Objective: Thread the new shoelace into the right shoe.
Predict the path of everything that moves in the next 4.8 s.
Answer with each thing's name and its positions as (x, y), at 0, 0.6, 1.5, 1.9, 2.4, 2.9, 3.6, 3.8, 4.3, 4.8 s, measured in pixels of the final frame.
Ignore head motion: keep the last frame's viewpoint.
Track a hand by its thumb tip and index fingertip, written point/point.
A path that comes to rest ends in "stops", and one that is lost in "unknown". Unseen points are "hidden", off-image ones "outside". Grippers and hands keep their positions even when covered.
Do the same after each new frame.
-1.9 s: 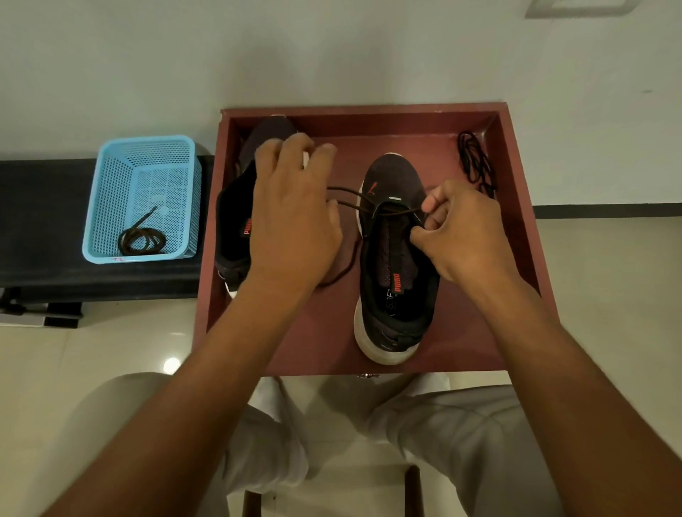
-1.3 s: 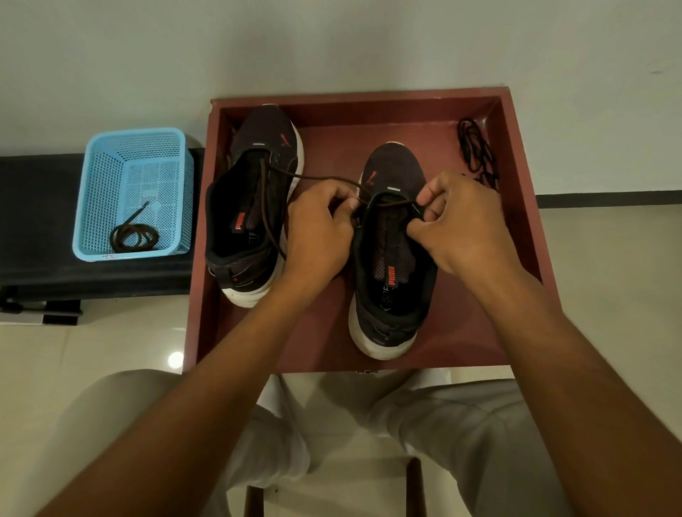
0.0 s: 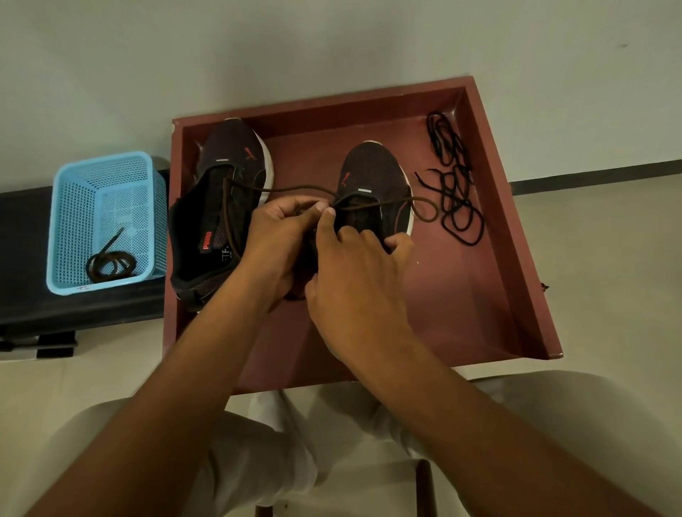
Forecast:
dark Puma sneaker with white sole: (368, 247) (367, 247) (366, 249) (367, 250) (367, 251) (367, 254) (364, 262) (364, 263) (364, 261) (371, 261)
brown shoelace: (330, 198) (321, 195) (307, 197) (295, 201) (303, 201) (301, 204) (306, 227) (302, 230) (311, 236) (305, 206)
left hand: (324, 211)/(329, 207) (322, 205)/(334, 219) (329, 206)/(332, 210) (286, 203)/(288, 197) (314, 208)/(319, 211) (297, 212)/(314, 213) (283, 310)/(274, 305) (291, 291)/(291, 291) (310, 283)/(309, 285) (277, 198)/(290, 219)
right hand: (317, 262)/(330, 204) (323, 263)/(332, 207) (323, 263)/(328, 204) (325, 266)/(330, 207) (323, 266)/(326, 205) (317, 261)/(327, 202) (365, 215)/(361, 199) (364, 222)/(374, 205) (380, 250)/(382, 213) (390, 231)/(387, 222)

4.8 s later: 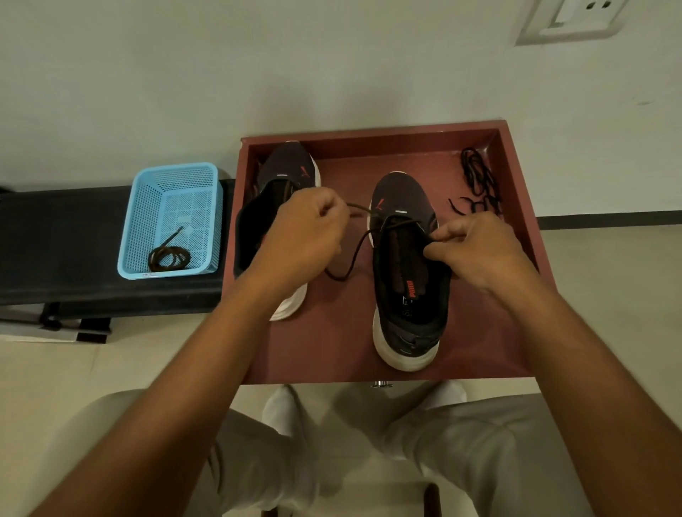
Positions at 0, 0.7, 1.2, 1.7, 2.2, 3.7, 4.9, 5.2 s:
brown shoelace: (360, 219) (333, 217) (331, 228) (330, 228) (327, 233) (329, 236) (326, 234) (324, 234)
left hand: (338, 210)/(346, 228) (399, 215)/(403, 222) (393, 217)/(393, 226) (398, 211)/(400, 219) (396, 229)/(394, 235) (391, 236)/(389, 243) (390, 230)/(385, 235) (389, 232)/(386, 235)
right hand: (427, 247)/(425, 240) (435, 255)/(426, 244) (437, 254)/(424, 248) (436, 255)/(423, 249) (427, 256)/(415, 250) (424, 257)/(415, 252) (418, 252)/(409, 252) (415, 253)/(409, 251)

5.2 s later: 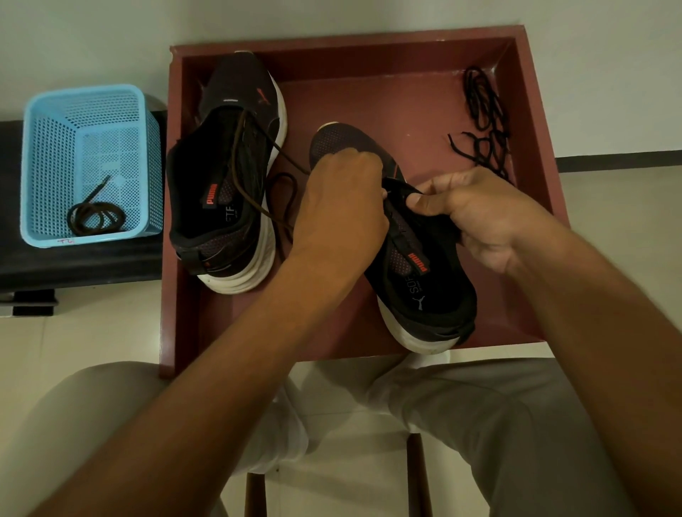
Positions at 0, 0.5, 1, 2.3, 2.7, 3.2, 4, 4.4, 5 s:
dark Puma sneaker with white sole: (402, 243) (402, 243) (399, 242) (390, 246) (389, 249) (388, 250) stops
brown shoelace: (292, 181) (293, 181) (295, 180) (435, 188) (407, 193) (437, 184) (427, 180) (441, 192) (412, 194)
left hand: (377, 178)/(372, 182) (375, 180)/(372, 186) (381, 180)/(379, 184) (369, 186)/(375, 136) (364, 199)/(372, 128) (367, 197)/(374, 128) (364, 199)/(375, 131) stops
right hand: (409, 204)/(401, 202) (400, 205)/(399, 205) (406, 187)/(399, 201) (474, 171)/(470, 180) (406, 194)/(401, 193) (447, 194)/(440, 169) (416, 197)/(405, 175) (469, 189)/(462, 197) (417, 189)/(413, 193)

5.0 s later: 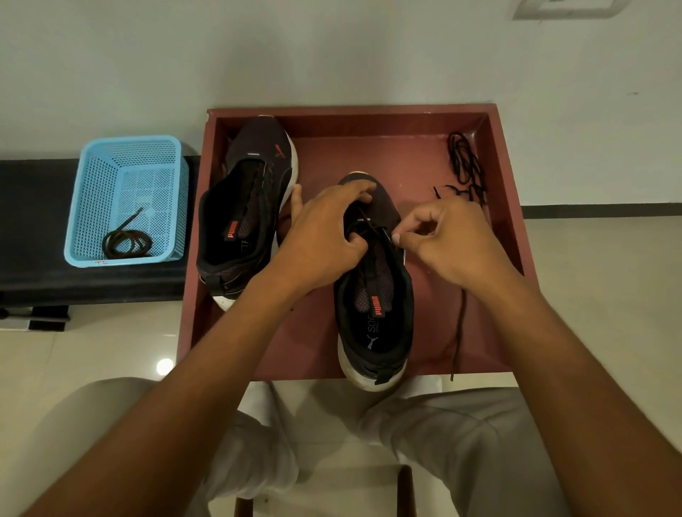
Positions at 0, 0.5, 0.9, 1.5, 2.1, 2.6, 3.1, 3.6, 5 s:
brown shoelace: (399, 237) (409, 236) (415, 238) (392, 231) (401, 227) (434, 207) (441, 155) (469, 78) (415, 169)
left hand: (357, 239)/(372, 186) (360, 239)/(371, 188) (354, 237)/(370, 194) (336, 238)/(342, 240) (334, 231)/(339, 234) (375, 218)/(376, 200) (382, 231)/(385, 204) (380, 235)/(387, 209) (349, 176)/(352, 158)
right hand: (403, 233)/(399, 236) (395, 246)/(388, 228) (426, 240)/(420, 241) (396, 233)/(397, 237) (415, 227)/(412, 230) (443, 206)/(419, 200) (430, 139)/(425, 143) outside/(454, 42) (444, 167)/(422, 188)

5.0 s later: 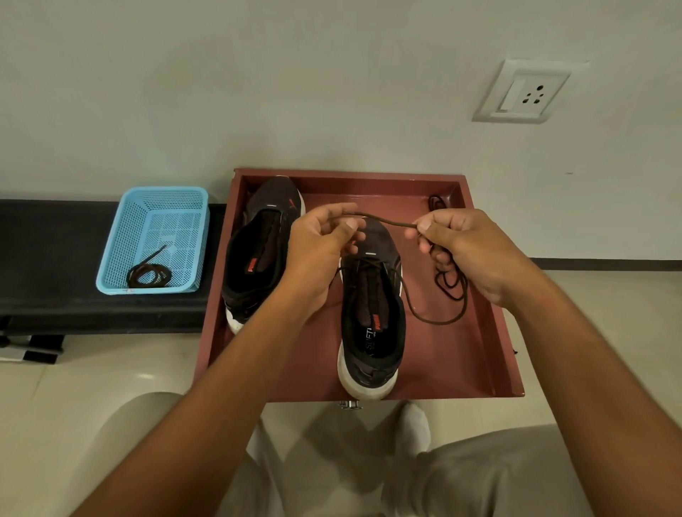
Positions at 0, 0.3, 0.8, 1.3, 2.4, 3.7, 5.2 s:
brown shoelace: (403, 224) (396, 234) (375, 235) (375, 265) (361, 269) (349, 268) (354, 264)
left hand: (352, 227)/(354, 214) (346, 222)/(354, 221) (353, 234)/(357, 229) (362, 288)/(350, 286) (341, 281)/(351, 281) (340, 273)/(352, 281) (360, 269)/(360, 277)
right hand: (424, 224)/(408, 238) (414, 232)/(403, 237) (382, 235)/(381, 235) (377, 257)/(377, 266) (364, 263)/(364, 269) (368, 265)/(359, 265) (394, 289)/(405, 290)

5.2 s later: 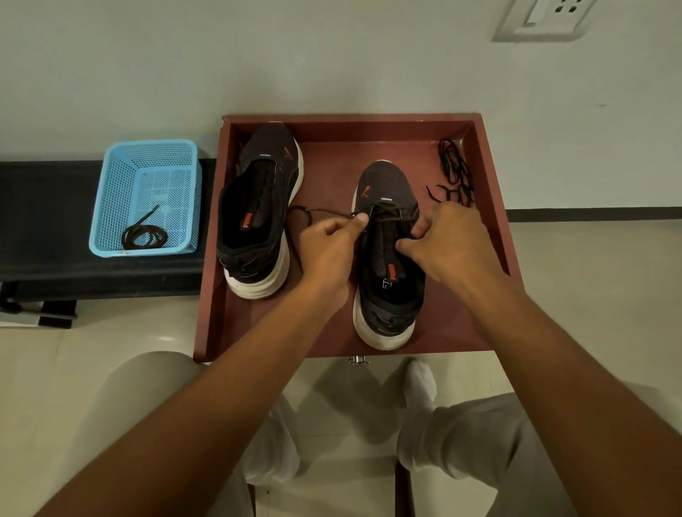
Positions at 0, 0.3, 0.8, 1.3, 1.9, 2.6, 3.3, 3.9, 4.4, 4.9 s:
brown shoelace: (357, 215) (353, 216) (356, 212) (353, 208) (353, 207) (349, 216) (349, 210) (368, 158) (370, 113) (355, 144)
left hand: (364, 221)/(364, 230) (325, 210)/(337, 214) (358, 214)/(362, 224) (360, 205)/(359, 220) (359, 205)/(361, 221) (335, 212)/(334, 212) (353, 215)/(348, 218) (356, 130)/(362, 153) (325, 21)/(351, 57) (351, 121)/(357, 140)
right hand: (401, 241)/(413, 242) (412, 238)/(424, 242) (407, 237)/(419, 240) (408, 239)/(420, 240) (406, 237)/(419, 239) (409, 240)/(422, 242) (402, 233)/(417, 240) (360, 179)/(361, 190) (381, 191)/(384, 202) (362, 149)/(352, 134)

